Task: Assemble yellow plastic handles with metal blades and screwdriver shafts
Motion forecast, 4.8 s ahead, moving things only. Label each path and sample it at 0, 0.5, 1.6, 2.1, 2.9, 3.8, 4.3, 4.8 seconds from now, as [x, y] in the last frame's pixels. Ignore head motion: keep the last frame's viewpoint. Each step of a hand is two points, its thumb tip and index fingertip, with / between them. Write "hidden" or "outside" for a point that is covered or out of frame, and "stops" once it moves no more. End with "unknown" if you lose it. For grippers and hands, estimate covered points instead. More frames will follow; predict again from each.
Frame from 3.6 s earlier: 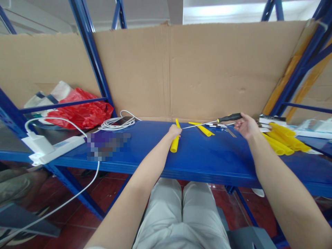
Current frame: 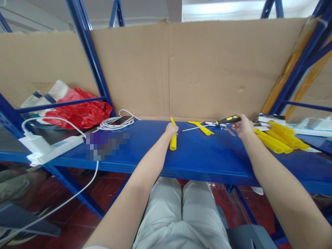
long screwdriver with black and yellow grip: [216, 123] [213, 133] [210, 134] stops
yellow plastic T-shaped handle: [176, 135] [176, 134] [180, 136] [181, 136] [188, 124] stops
right hand: [236, 113]/[240, 117] [224, 128]/[226, 134] unknown

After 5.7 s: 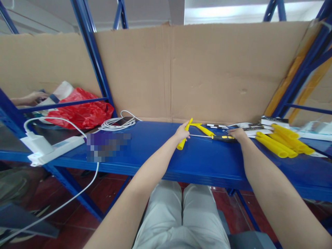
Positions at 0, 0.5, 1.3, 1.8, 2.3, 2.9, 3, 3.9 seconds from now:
left hand: [187, 135]/[189, 120] [189, 137]/[190, 122] [193, 133]/[191, 120] [197, 134]/[198, 122] [198, 135]/[198, 121] [198, 137]/[198, 121] [197, 135]/[196, 120] [187, 133]/[182, 122]

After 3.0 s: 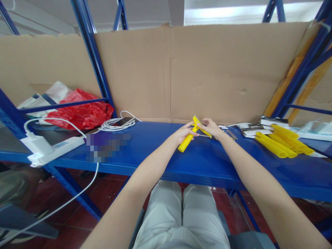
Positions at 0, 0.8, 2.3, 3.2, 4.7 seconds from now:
long screwdriver with black and yellow grip: [211, 137] [208, 136] [232, 115] stops
yellow plastic T-shaped handle: [189, 136] [182, 135] stops
left hand: [196, 135]/[196, 120] [187, 134]/[182, 123] [188, 134]/[183, 123] [189, 131]/[187, 124] [189, 133]/[187, 123]
right hand: [195, 124]/[200, 121] [219, 140]/[223, 134] [259, 107]/[258, 109] stops

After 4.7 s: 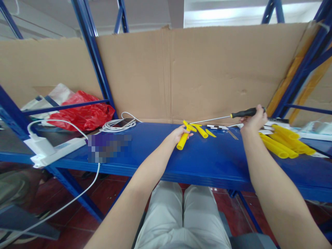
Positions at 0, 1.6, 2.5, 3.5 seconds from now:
long screwdriver with black and yellow grip: [231, 116] [221, 117] stops
left hand: [189, 134]/[188, 124] [186, 132]/[181, 122] [182, 132]/[180, 122] [182, 132]/[180, 122]
right hand: [259, 107]/[257, 109] [247, 111]/[243, 115] [245, 107]/[243, 115] [243, 109]/[244, 116]

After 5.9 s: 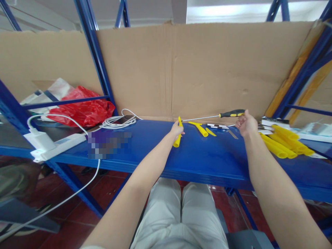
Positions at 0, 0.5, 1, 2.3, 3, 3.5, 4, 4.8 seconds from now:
long screwdriver with black and yellow grip: [220, 116] hidden hidden [220, 117] [220, 117] [220, 117] [220, 117] [221, 122]

